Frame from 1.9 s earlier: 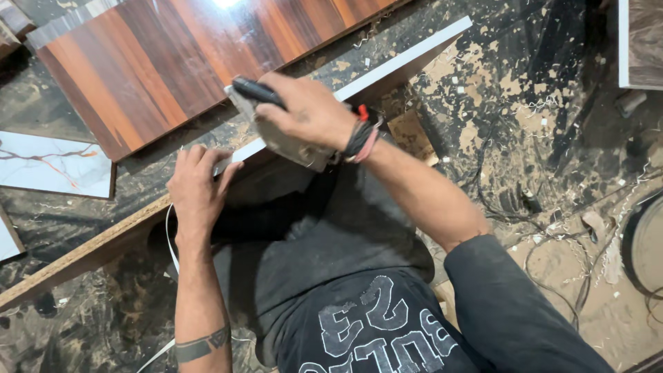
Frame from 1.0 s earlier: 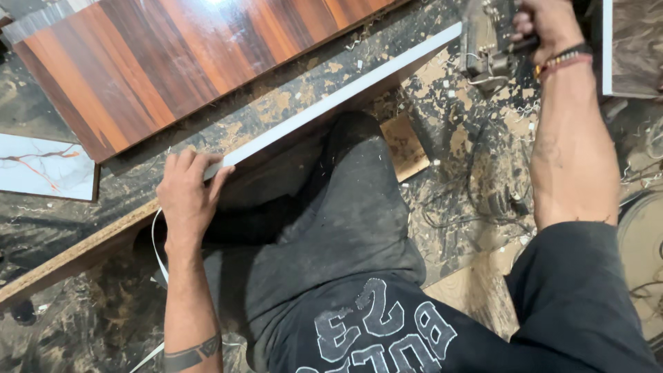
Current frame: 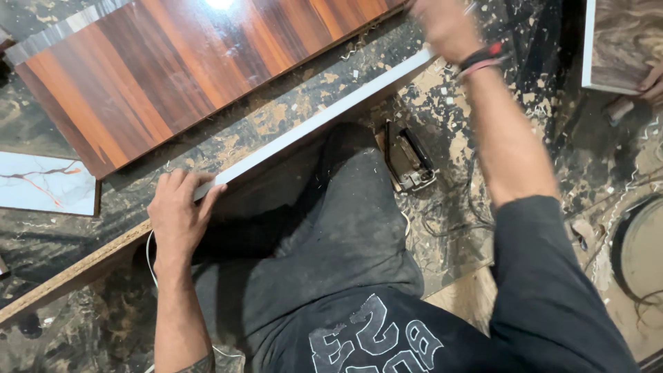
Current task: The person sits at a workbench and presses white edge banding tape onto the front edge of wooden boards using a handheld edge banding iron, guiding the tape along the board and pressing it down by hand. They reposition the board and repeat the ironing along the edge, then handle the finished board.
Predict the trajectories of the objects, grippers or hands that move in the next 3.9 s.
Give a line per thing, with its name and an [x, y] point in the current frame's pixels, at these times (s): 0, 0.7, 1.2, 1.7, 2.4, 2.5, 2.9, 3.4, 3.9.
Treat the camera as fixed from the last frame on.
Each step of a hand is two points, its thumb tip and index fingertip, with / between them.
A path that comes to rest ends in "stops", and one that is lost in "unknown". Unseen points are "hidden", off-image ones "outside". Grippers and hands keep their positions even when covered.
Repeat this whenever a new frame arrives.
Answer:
long dark laminated particle board: [232, 186] [224, 192] stops
right hand: [412, 14]/[408, 34] [207, 164]/[199, 125] [299, 63]/[308, 68] [363, 17]/[366, 17] [385, 45]/[381, 26] [400, 28]/[395, 15] [365, 22]/[371, 21] [289, 99]/[286, 97] [347, 92]/[326, 54]

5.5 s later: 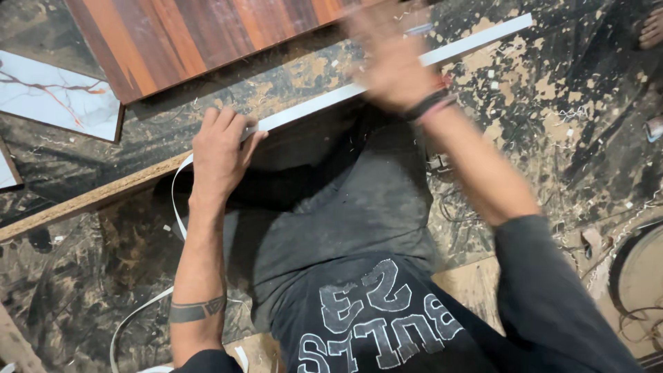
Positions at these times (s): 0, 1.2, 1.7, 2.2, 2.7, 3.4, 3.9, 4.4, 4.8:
metal iron with black handle: [438, 160] [438, 160] [438, 160] [438, 160] [438, 160] [438, 160] [438, 160] [463, 144] [541, 54]
long dark laminated particle board: [269, 137] [268, 138] [267, 138] [317, 112] [364, 88] [386, 86] [389, 88] [394, 85] [389, 88]
white edge banding tape: [267, 123] [265, 127] [266, 125] [303, 105] [315, 93] [311, 103] [308, 108] [309, 106] [305, 111]
left hand: [263, 136]/[252, 126] [262, 138]/[249, 129] [262, 138]/[250, 123] [236, 142]/[228, 133] [166, 151]/[167, 141] [201, 155]/[191, 135] [383, 93]/[386, 78] [387, 83]/[388, 75] [385, 86]/[385, 80]

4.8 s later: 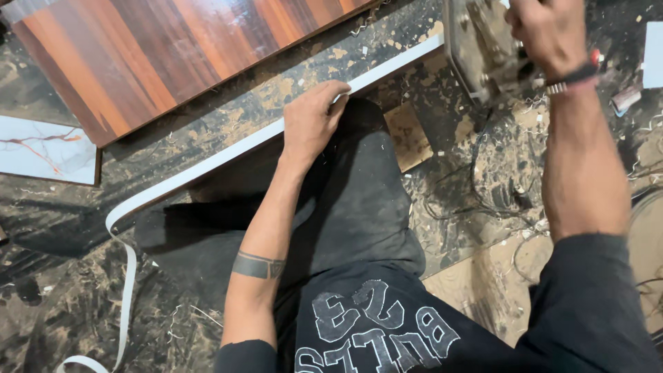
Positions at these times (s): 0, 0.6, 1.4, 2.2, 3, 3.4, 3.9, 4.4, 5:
metal iron with black handle: [489, 47] [350, 76] [487, 34] [249, 136] [485, 35] [390, 70] [194, 162] [132, 195] [115, 207]
long dark laminated particle board: [350, 97] [329, 111] [332, 106] [319, 113] [327, 109] [324, 111] [310, 111] [284, 119] [284, 125]
white edge banding tape: [271, 131] [247, 144] [281, 121] [225, 152] [257, 134] [255, 135] [279, 112] [238, 126] [239, 130]
left hand: [346, 97]/[345, 91] [318, 113]/[314, 109] [279, 130]/[269, 118] [218, 162]/[206, 151] [203, 168]/[191, 162] [204, 168]/[192, 161] [155, 187]/[142, 178] [111, 202]/[99, 191] [104, 193]/[103, 193]
right hand: outside/[513, 22] [342, 38]/[349, 25] outside [235, 109]/[239, 97] outside [397, 22]/[403, 39] [166, 130]/[176, 114] [83, 160]/[98, 150] [73, 169]/[79, 153]

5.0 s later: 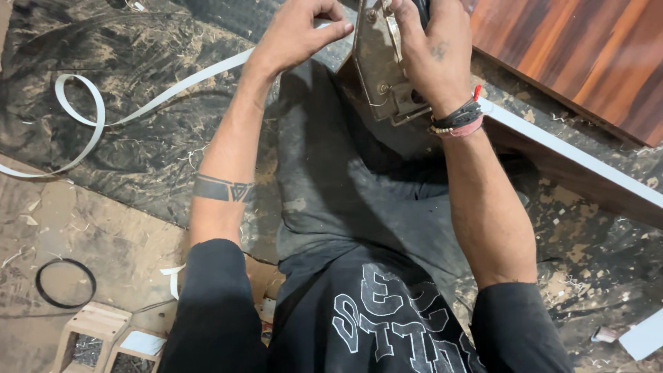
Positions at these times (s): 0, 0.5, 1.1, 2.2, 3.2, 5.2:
metal iron with black handle: [387, 62] [387, 64] [401, 69] [547, 143] [425, 89] [519, 232]
long dark laminated particle board: [539, 150] [540, 153] [546, 162] [549, 163] [539, 163] [542, 168]
white edge banding tape: [497, 113] [499, 116] [510, 125] [476, 117] [486, 125] [483, 129]
left hand: [348, 28]/[340, 25] [358, 38]/[349, 43] [359, 47]/[356, 35] [351, 50]/[350, 49] [344, 49]/[347, 52] [326, 50]/[325, 47]
right hand: [401, 2]/outside [401, 6]/outside [413, 22]/[427, 3] [575, 129]/[579, 125] [438, 45]/[452, 40] [630, 171]/[624, 178]

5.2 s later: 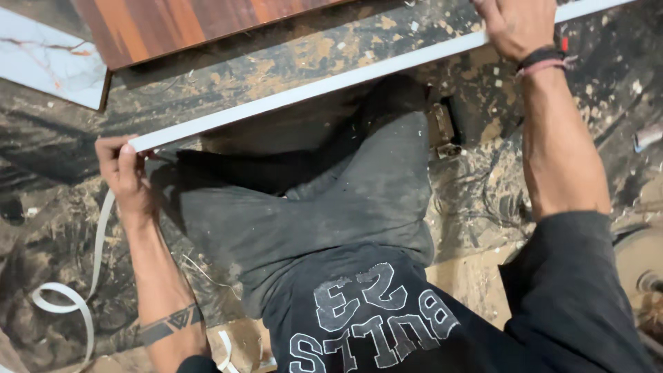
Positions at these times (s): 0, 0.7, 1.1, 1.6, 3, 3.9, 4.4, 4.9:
long dark laminated particle board: [388, 77] [375, 81] [382, 77] [390, 77] [395, 78] [372, 77] [383, 77] [398, 78]
white edge banding tape: [311, 89] [279, 98] [312, 86] [310, 89] [321, 89] [299, 91] [307, 89] [314, 88]
left hand: [127, 147]/[129, 144] [135, 139]/[134, 137] [154, 76]/[172, 85] [415, 85]/[395, 18] [286, 84]/[247, 27] [139, 72]/[159, 76] [153, 75]/[164, 77] [429, 63]/[413, 7]
right hand: [478, 4]/[486, 10] [239, 51]/[236, 45] outside outside/[455, 16] [476, 15]/[470, 13] [322, 29]/[329, 32] [408, 15]/[416, 30] [485, 10]/outside

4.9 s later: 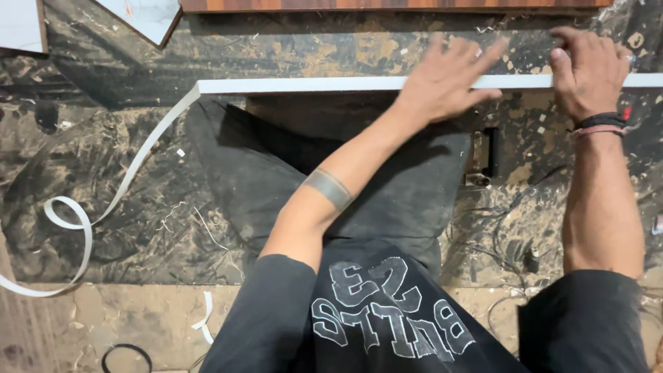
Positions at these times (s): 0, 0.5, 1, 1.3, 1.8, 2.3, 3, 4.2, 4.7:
long dark laminated particle board: [456, 95] [444, 84] [450, 92] [449, 90] [444, 90] [449, 90] [447, 90] [455, 92] [461, 91]
white edge banding tape: [373, 83] [361, 75] [349, 83] [365, 83] [386, 80] [413, 80] [362, 77] [374, 84] [378, 84]
left hand: [492, 90]/[494, 32] [266, 90]/[240, 39] [265, 94]/[239, 62] [266, 93]/[242, 60] [266, 93]/[244, 50] [408, 106]/[432, 40] [270, 94]/[252, 38] [373, 65]/[362, 28] [237, 41]/[243, 38]
right hand: [561, 54]/[558, 36] [520, 53]/[527, 11] [344, 103]/[352, 45] [494, 68]/[535, 19] [297, 102]/[302, 48] [511, 57]/[507, 41] [384, 46]/[390, 45] [519, 14]/outside [611, 2]/[597, 34]

